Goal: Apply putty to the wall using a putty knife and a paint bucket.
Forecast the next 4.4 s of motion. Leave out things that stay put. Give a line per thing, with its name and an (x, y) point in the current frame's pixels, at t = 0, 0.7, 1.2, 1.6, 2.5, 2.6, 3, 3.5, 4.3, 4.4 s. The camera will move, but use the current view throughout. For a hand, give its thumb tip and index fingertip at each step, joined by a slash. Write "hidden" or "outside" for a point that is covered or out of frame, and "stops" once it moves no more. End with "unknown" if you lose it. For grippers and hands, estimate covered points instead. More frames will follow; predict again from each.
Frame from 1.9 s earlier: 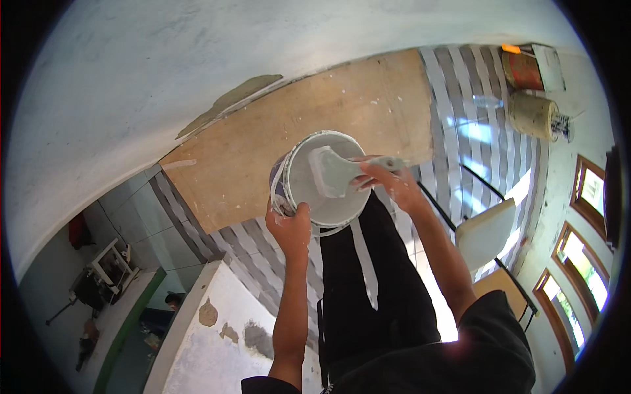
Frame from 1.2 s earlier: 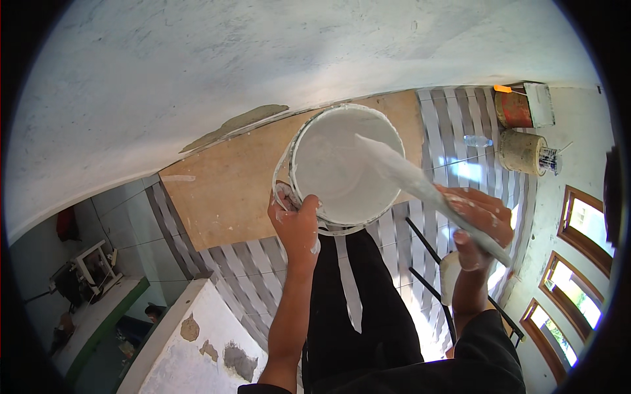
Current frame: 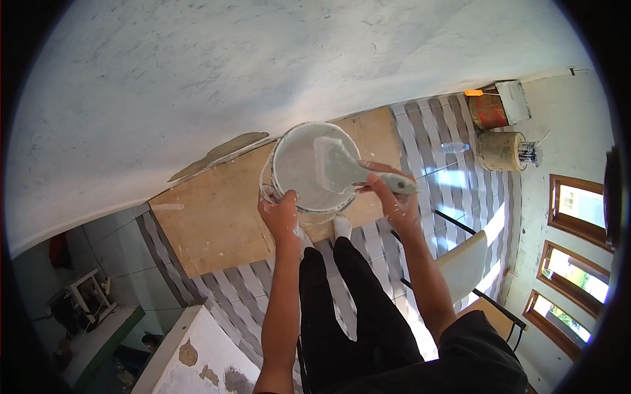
white paint bucket with blue label: (314, 170) (354, 125) (342, 127) (329, 151) (302, 181) (300, 183) (289, 187) (289, 207) (280, 223) (279, 223)
wide gray-green paintbrush: (350, 170) (453, 36) (426, 21) (395, 55) outside outside (343, 7) (328, 76) (356, 62) (365, 47)
left hand: (291, 192)/(281, 191) (328, 141)/(317, 142) (327, 146)/(315, 146) (315, 170)/(306, 166) (291, 203)/(283, 198) (287, 205)/(279, 202) (277, 210)/(267, 210) (275, 230)/(265, 230) (267, 246)/(257, 245) (265, 246)/(256, 245)
right hand: (369, 180)/(361, 168) (516, 80)/(487, 48) (455, 56)/(442, 38) (422, 80)/(412, 65) outside outside (379, 45)/(370, 34) (351, 101)/(348, 87) (375, 56)/(370, 57) (387, 44)/(382, 44)

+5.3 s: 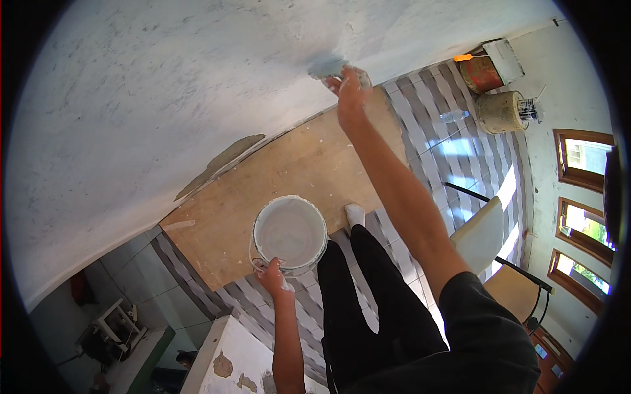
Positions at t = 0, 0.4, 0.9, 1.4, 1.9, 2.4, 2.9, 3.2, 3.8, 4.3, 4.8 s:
white paint bucket with blue label: (290, 234) (288, 233) (295, 233) (292, 241) (294, 243) (292, 252) (282, 275) (290, 295) (255, 304) (185, 287) (152, 276)
wide gray-green paintbrush: (335, 73) (352, 30) (325, 81) (348, 4) hidden outside hidden hidden (367, 105) (299, 73) (294, 13)
left hand: (276, 259)/(268, 258) (276, 261)/(267, 259) (284, 260)/(273, 258) (281, 270)/(270, 267) (281, 275)/(269, 272) (279, 283)/(268, 281) (270, 313)/(257, 314) (277, 340)/(262, 343) (234, 348)/(213, 343) (160, 331)/(142, 309) (121, 323)/(109, 300)
right hand: (347, 68)/(346, 65) (387, 36)/(379, 31) (337, 85)/(339, 82) (378, 4)/(367, 1) unknown

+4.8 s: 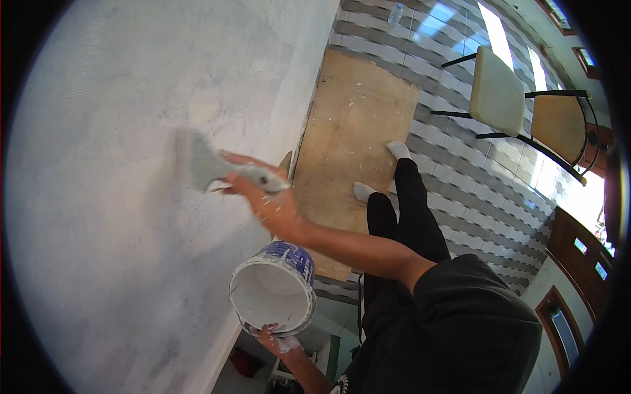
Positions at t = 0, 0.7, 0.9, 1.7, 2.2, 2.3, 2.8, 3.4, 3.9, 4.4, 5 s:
white paint bucket with blue label: (274, 290) (275, 296) (274, 296) (282, 294) (279, 295) (279, 295) (290, 280) (326, 247) (325, 249) stops
wide gray-green paintbrush: (217, 165) (192, 127) (151, 131) (152, 106) (152, 108) (113, 119) (45, 160) (224, 107) (265, 112) (274, 112) (266, 136)
left hand: (270, 328)/(258, 322) (272, 328)/(261, 325) (273, 326)/(262, 325) (277, 325)/(265, 320) (278, 325)/(265, 322) (278, 326)/(264, 322) (290, 312)/(279, 307) (325, 274)/(317, 273) (321, 276)/(312, 271) stops
right hand: (234, 175)/(227, 155) (200, 122)/(193, 119) (155, 127)/(152, 119) (182, 104)/(179, 92) (158, 100)/(156, 101) (113, 113)/(110, 115) (55, 151)/(57, 134) (250, 111)/(249, 105) (279, 112)/(279, 109) (282, 113)/(280, 109) (275, 134)/(272, 129)

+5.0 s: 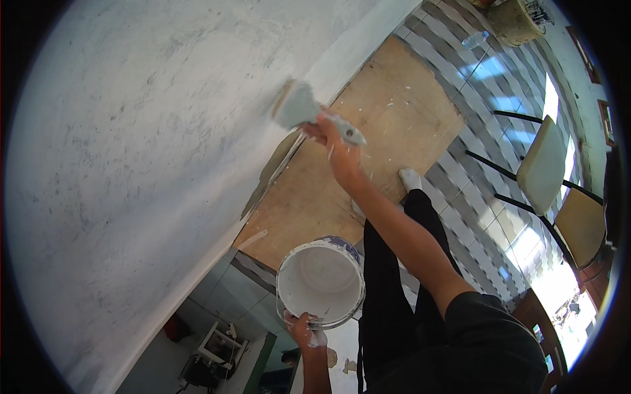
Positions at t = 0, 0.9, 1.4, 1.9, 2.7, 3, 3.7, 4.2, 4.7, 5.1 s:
white paint bucket with blue label: (320, 283) (327, 272) (345, 219) (351, 223) (337, 187) (329, 157) (322, 155) (322, 154) (319, 151) (315, 148)
wide gray-green paintbrush: (306, 109) (304, 92) (393, 206) (350, 218) (362, 183) (354, 163) (356, 152) (361, 160) (331, 115) (295, 93)
left hand: (311, 316)/(297, 306) (315, 302)/(305, 297) (334, 252)/(321, 246) (345, 249)/(327, 238) (328, 218)/(312, 207) (320, 185)/(311, 187) (313, 180)/(304, 182) (314, 182)/(302, 185) (310, 169)/(301, 174) (309, 166)/(299, 170)
right hand: (322, 113)/(316, 103) (328, 100)/(315, 90) (414, 204)/(402, 196) (354, 224)/(346, 214) (386, 183)/(375, 171) (380, 167)/(370, 155) (383, 170)/(378, 146) (385, 201)/(380, 169) (358, 122)/(348, 109) (323, 96)/(314, 85)

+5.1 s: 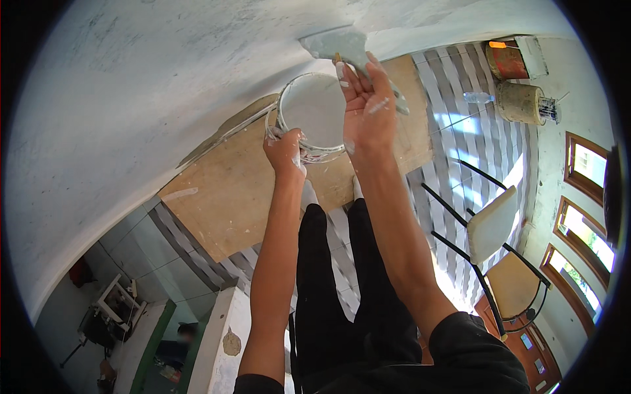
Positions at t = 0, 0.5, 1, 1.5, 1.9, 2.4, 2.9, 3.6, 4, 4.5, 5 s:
white paint bucket with blue label: (315, 117) (314, 127) (299, 151) (300, 163) (300, 164) (304, 170) (301, 183) (291, 193) (284, 206) (259, 226) (262, 286)
wide gray-green paintbrush: (345, 51) (338, 70) (379, 25) (356, 47) (452, 29) (377, 20) hidden (373, 36) outside hidden hidden
left hand: (301, 133)/(288, 133) (300, 143)/(285, 142) (283, 171)/(271, 169) (282, 184)/(272, 179) (281, 186)/(272, 180) (285, 193)/(275, 186) (283, 203)/(272, 199) (275, 213)/(264, 213) (261, 228)/(248, 225) (226, 250)/(211, 230) (210, 300)/(198, 297)
right hand: (375, 69)/(365, 56) (360, 80)/(355, 71) (428, 63)/(407, 36) (375, 62)/(371, 48) (503, 54)/(462, 13) (409, 28)/(399, 17) unknown

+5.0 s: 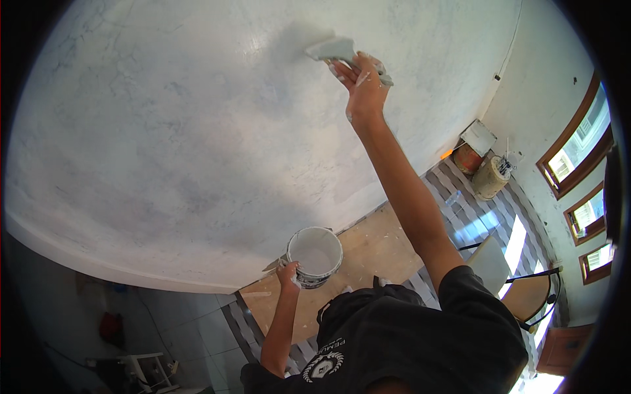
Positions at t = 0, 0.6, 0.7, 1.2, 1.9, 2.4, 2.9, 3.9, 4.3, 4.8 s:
white paint bucket with blue label: (314, 256) (309, 265) (308, 271) (306, 283) (326, 308) (353, 291) (349, 271) (326, 273) stops
wide gray-green paintbrush: (340, 52) (361, 162) (354, 166) (338, 165) (385, 198) (402, 277) (402, 233) (368, 161) (379, 164) (362, 185)
left hand: (296, 261)/(291, 261) (288, 277)/(282, 272) (284, 283)/(279, 280) (288, 296)/(283, 293) (299, 323)/(292, 322) (326, 301)/(319, 301) (324, 280)/(317, 278) (302, 280)/(296, 276) (303, 274)/(298, 271) (303, 275)/(298, 270)
right hand: (359, 58)/(358, 59) (367, 161)/(368, 160) (360, 166)/(361, 165) (347, 160)/(344, 161) (399, 200)/(395, 196) (427, 275)/(415, 268) (426, 241)/(412, 234) (387, 177)/(379, 167) (397, 175)/(387, 165) (375, 193)/(370, 186)

